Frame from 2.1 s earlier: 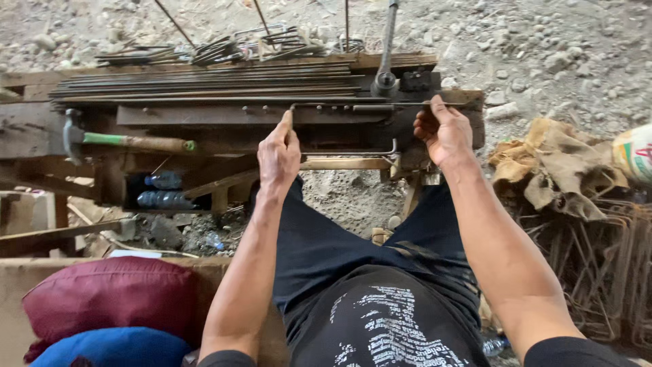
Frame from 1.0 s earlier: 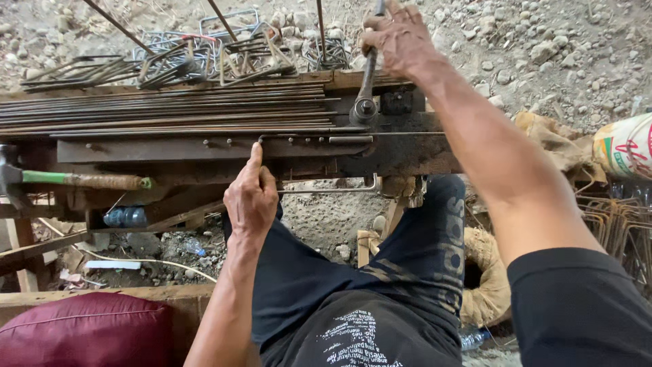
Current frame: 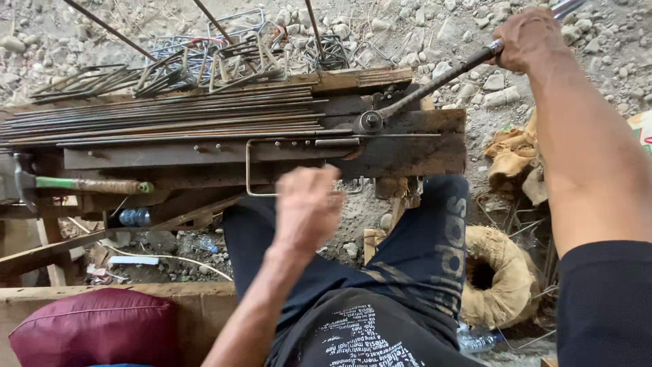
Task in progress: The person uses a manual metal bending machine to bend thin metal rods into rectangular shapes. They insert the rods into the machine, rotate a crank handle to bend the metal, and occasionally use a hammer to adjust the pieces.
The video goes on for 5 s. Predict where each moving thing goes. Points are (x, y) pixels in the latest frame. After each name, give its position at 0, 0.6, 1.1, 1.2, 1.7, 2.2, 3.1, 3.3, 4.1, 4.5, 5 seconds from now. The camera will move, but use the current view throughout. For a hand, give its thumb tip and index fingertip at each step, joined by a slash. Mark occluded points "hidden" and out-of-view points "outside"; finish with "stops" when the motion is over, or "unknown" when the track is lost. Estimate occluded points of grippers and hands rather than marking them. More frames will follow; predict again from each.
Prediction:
bent rectangular metal rod: (306, 153) (310, 172) (305, 177) (304, 175) (303, 175) (303, 171) (305, 167) (304, 163) (294, 186) (305, 200) (318, 196)
long metal bending lever: (491, 50) (525, 102) (524, 218) (521, 222) (518, 212) (519, 191) (524, 187) (523, 184) (525, 178) (522, 168) (521, 176)
left hand: (341, 192)/(334, 171) (363, 199)/(358, 199) (360, 202)/(356, 200) (358, 201)/(356, 199) (358, 201)/(358, 196) (361, 204)/(361, 190) (265, 191)/(284, 148) (262, 187)/(284, 156) (316, 259)/(330, 210) (334, 272)/(340, 219) (344, 265)/(341, 217)
right hand: (512, 57)/(496, 36) (512, 118)/(544, 121) (504, 222)/(531, 223) (490, 226)/(513, 226) (500, 220)/(513, 222) (500, 201)/(518, 207) (520, 195)/(522, 199) (520, 191)/(522, 195) (499, 186)/(522, 189) (501, 174)/(527, 185) (501, 179)/(519, 183)

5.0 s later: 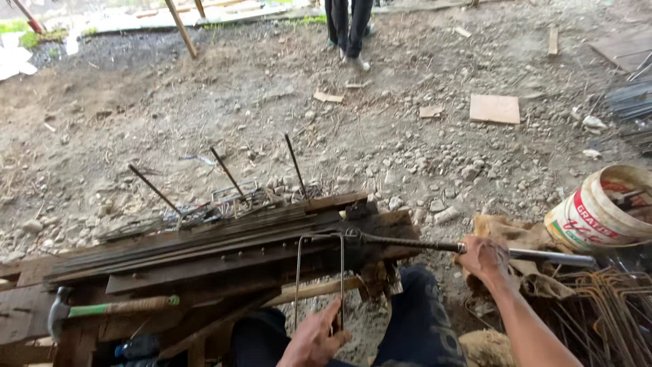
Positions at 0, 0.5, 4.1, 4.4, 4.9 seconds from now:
bent rectangular metal rod: (320, 277) (325, 281) (331, 272) (329, 274) (335, 280)
long metal bending lever: (463, 248) (467, 250) (411, 178) (429, 192) (468, 269)
left hand: (349, 332)/(340, 296) (353, 332)/(342, 295) (364, 306)/(351, 272) (360, 302)/(348, 273) (365, 306)/(354, 275)
right hand: (452, 254)/(465, 255) (485, 242)/(479, 230) (419, 179)/(410, 174) (433, 194)/(435, 192) (454, 272)/(478, 283)

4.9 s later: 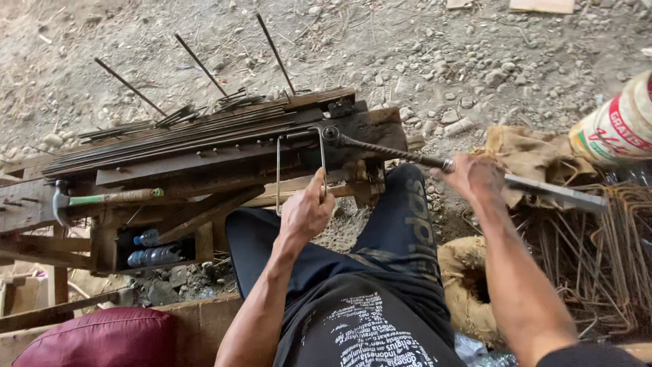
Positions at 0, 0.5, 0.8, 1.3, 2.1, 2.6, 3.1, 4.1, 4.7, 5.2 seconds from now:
bent rectangular metal rod: (302, 173) (301, 175) (300, 175) (284, 106) (290, 183) (295, 189) (244, 109) (217, 100) stops
long metal bending lever: (450, 166) (429, 220) (452, 180) (454, 151) (444, 147) stops
left hand: (330, 197)/(324, 170) (330, 199)/(323, 172) (330, 199)/(327, 171) (280, 96)/(297, 78) (229, 180)/(238, 166) (235, 188)/(238, 172) (240, 235)/(242, 221) (252, 242)/(254, 232) (262, 242)/(262, 234) (259, 223)/(260, 215)
right hand: (435, 170)/(460, 181) (420, 229)/(439, 238) (443, 188)/(460, 192) (451, 158)/(463, 158) (331, 136)/(335, 154) (339, 157)/(335, 164) (304, 99)/(302, 101) (246, 92)/(252, 97) (281, 131)/(279, 115) (263, 152)/(266, 149)

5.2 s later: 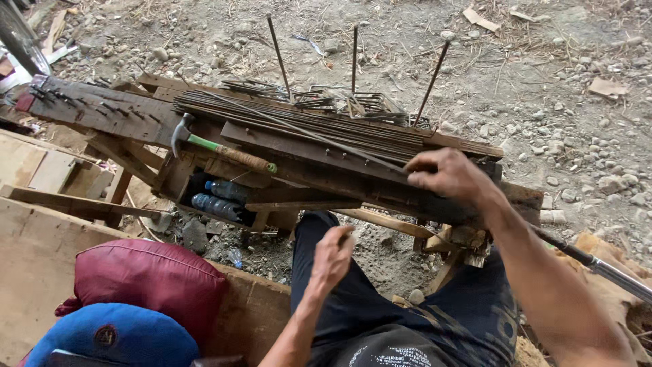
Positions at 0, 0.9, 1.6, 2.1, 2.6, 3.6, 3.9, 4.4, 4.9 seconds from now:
long metal bending lever: (593, 263) (593, 263) (593, 263) (593, 263) (601, 217) (474, 89) stops
green-handled claw hammer: (219, 149) (219, 150) (257, 176) (480, 304) (573, 277) (550, 249) outside outside outside
straight thin metal rod: (311, 134) (241, 170) (264, 163) (467, 282) (483, 227) (455, 228) (459, 223) (460, 225) (505, 203)
left hand: (351, 238)/(354, 230) (307, 266)/(311, 264) (286, 299)/(301, 288) (392, 329)/(403, 339) (374, 301)/(382, 314) (379, 272)/(381, 288) (369, 277)/(370, 285) (373, 280)/(365, 288) (423, 245)/(420, 255)
right hand: (406, 182)/(406, 179) (270, 191)/(260, 168) (291, 198)/(289, 196) (476, 349)/(485, 363) (562, 311)/(541, 320) (561, 278)/(546, 289) (632, 286)/(605, 284) (617, 281)/(595, 287) (620, 281)/(594, 291)

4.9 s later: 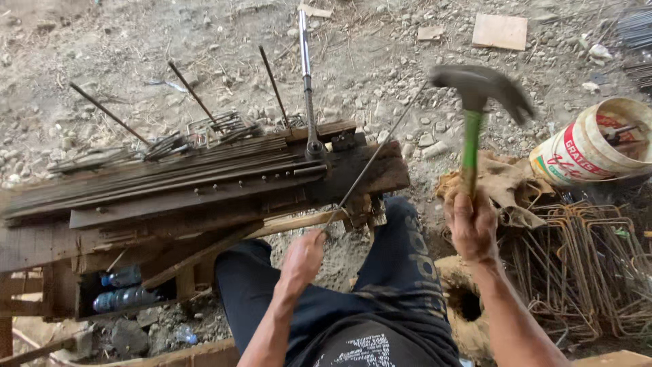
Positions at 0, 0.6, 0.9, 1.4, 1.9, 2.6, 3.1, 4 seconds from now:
green-handled claw hammer: (470, 153) (416, 178) (407, 190) (477, 180) (462, 176) (403, 194) (401, 193) (484, 170)
straight thin metal rod: (367, 168) (382, 150) (382, 148) (387, 138) (384, 138) (387, 135) (387, 136) (360, 190)
left hand: (322, 236)/(326, 245) (343, 219)/(345, 228) (337, 229)/(340, 234) (335, 219)/(343, 231) (337, 217)/(346, 229) (334, 221)/(340, 234) (336, 230)/(340, 243) (310, 281)/(310, 294)
right hand: (453, 192)/(446, 206) (427, 212)/(429, 222) (419, 223)/(431, 233) (456, 217)/(442, 231) (448, 218)/(442, 232) (417, 226)/(423, 239) (413, 228)/(424, 238) (469, 225)/(454, 234)

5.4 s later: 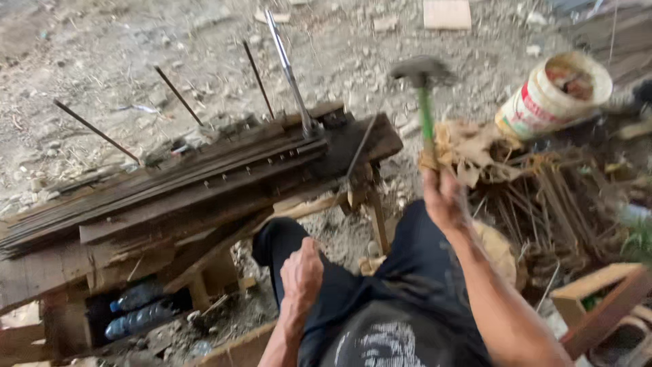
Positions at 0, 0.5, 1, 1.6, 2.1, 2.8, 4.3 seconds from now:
green-handled claw hammer: (427, 124) (434, 106) (444, 100) (405, 130) (220, 209) (91, 272) (121, 258)
straight thin metal rod: (344, 178) (345, 190) (343, 199) (333, 210) (339, 202) (329, 207) (241, 176)
left hand: (313, 254)/(314, 256) (307, 292)/(303, 298) (304, 309)/(301, 313) (295, 313)/(292, 317) (297, 307)/(296, 313) (287, 313)/(287, 319) (119, 232)/(117, 230)
right hand: (427, 170)/(421, 169) (442, 149)/(439, 166) (451, 141)/(444, 151) (419, 151)/(422, 159) (263, 224)/(253, 207) (151, 254)/(126, 254) (369, 115)/(375, 115)

